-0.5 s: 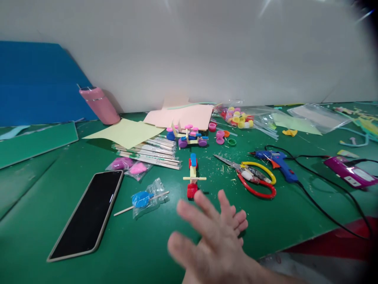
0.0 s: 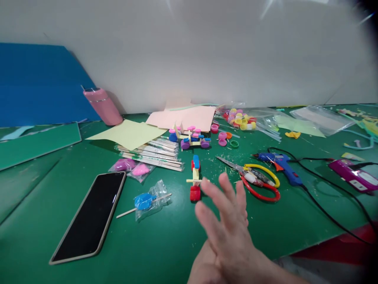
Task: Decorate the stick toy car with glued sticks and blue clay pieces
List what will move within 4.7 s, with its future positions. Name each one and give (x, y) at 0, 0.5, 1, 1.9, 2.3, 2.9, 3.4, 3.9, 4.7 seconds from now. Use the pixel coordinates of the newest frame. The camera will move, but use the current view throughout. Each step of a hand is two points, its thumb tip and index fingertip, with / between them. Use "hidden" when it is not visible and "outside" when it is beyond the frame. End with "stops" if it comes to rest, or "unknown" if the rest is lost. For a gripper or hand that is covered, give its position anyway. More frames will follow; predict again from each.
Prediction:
small blue clay piece: hidden hidden (205, 227) (210, 223) (211, 226) (207, 224) (210, 222) (215, 228) (216, 232)

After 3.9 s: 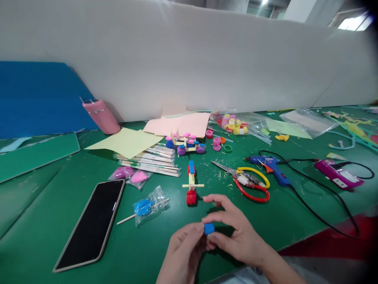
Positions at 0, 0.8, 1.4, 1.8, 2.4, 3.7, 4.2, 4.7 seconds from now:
small blue clay piece: (209, 229) (209, 232) (206, 219) (204, 216) (201, 212) (204, 210) (200, 206) (202, 208)
left hand: (206, 225)/(210, 234) (209, 229)/(213, 234) (213, 214)/(217, 226) (210, 212)/(214, 216) (207, 210)/(212, 210) (201, 208)/(209, 209) (199, 208)/(201, 199) (200, 206)/(204, 200)
right hand: (210, 236)/(202, 224) (209, 241)/(202, 224) (208, 229)/(200, 214) (205, 226)/(198, 212) (203, 222)/(196, 209) (205, 223)/(199, 195) (206, 212)/(200, 207) (210, 218)/(203, 215)

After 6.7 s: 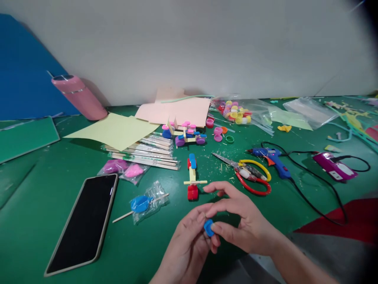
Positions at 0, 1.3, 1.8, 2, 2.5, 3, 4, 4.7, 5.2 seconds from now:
small blue clay piece: (209, 228) (206, 223) (205, 217) (208, 218) (208, 223) (207, 226) (206, 222) (206, 218) (202, 217)
left hand: (208, 214)/(216, 209) (202, 215)/(213, 224) (201, 217)/(209, 208) (203, 219)/(213, 215) (213, 223)/(213, 220) (211, 221)/(212, 226) (205, 217)/(214, 225) (202, 214)/(213, 222) (200, 212)/(209, 214)
right hand: (214, 225)/(207, 219) (212, 216)/(199, 208) (209, 224)/(202, 212) (212, 225)/(204, 216) (208, 230)/(200, 218) (207, 233)/(197, 221) (211, 219)/(204, 218) (214, 215)/(200, 207) (208, 216)/(199, 206)

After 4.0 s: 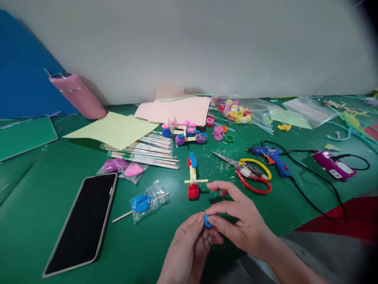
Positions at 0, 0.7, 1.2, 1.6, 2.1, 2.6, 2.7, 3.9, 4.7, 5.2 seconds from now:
small blue clay piece: (207, 221) (207, 217) (203, 216) (204, 213) (208, 218) (208, 213) stops
left hand: (206, 216)/(215, 223) (204, 212)/(214, 221) (201, 210)/(210, 213) (199, 210)/(209, 209) (213, 217)/(214, 222) (211, 216)/(215, 211) (209, 212)/(215, 211) (210, 212)/(215, 207) (206, 212)/(213, 216) (204, 210)/(208, 215)
right hand: (212, 218)/(205, 217) (216, 214)/(202, 206) (209, 215)/(200, 205) (207, 220)/(200, 207) (216, 226)/(198, 213) (211, 215)/(204, 209) (213, 214)/(205, 208) (213, 210)/(205, 210) (211, 211)/(202, 210) (213, 226)/(201, 203)

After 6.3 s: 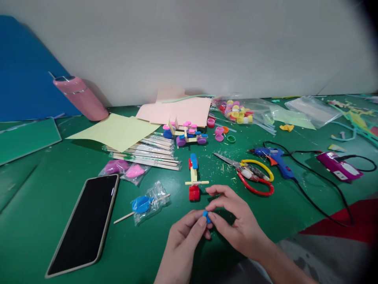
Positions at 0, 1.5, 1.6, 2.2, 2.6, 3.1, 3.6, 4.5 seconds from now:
small blue clay piece: (207, 217) (205, 221) (206, 220) (208, 219) (209, 219) (207, 217) (207, 222) (210, 226)
left hand: (207, 218)/(213, 218) (203, 211)/(208, 223) (203, 211)/(210, 224) (207, 212)/(212, 224) (206, 212)/(212, 226) (205, 211)/(211, 219) (203, 210)/(212, 233) (204, 213)/(214, 237)
right hand: (213, 215)/(207, 214) (209, 215)/(204, 211) (209, 215)/(205, 213) (210, 213)/(206, 215) (216, 209)/(204, 207) (211, 212)/(205, 211) (213, 218)/(204, 216) (212, 220)/(210, 225)

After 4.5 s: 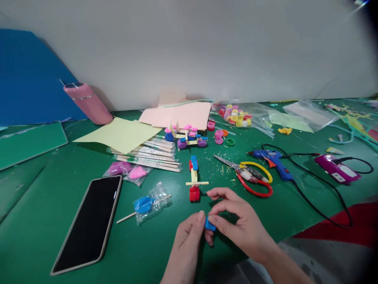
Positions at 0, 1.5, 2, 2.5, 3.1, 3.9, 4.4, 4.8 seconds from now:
small blue clay piece: (210, 224) (208, 219) (208, 214) (211, 217) (211, 217) (211, 218) (209, 218) (209, 214)
left hand: (205, 212)/(213, 235) (206, 211)/(214, 223) (204, 211)/(214, 211) (208, 217)/(210, 199) (209, 213)/(217, 222) (209, 214)/(217, 223) (208, 213)/(216, 221) (204, 211)/(215, 219)
right hand: (212, 219)/(210, 224) (212, 214)/(206, 217) (216, 209)/(208, 204) (216, 214)/(210, 210) (217, 214)/(208, 209) (214, 212)/(208, 213) (210, 211)/(206, 212) (218, 203)/(209, 202)

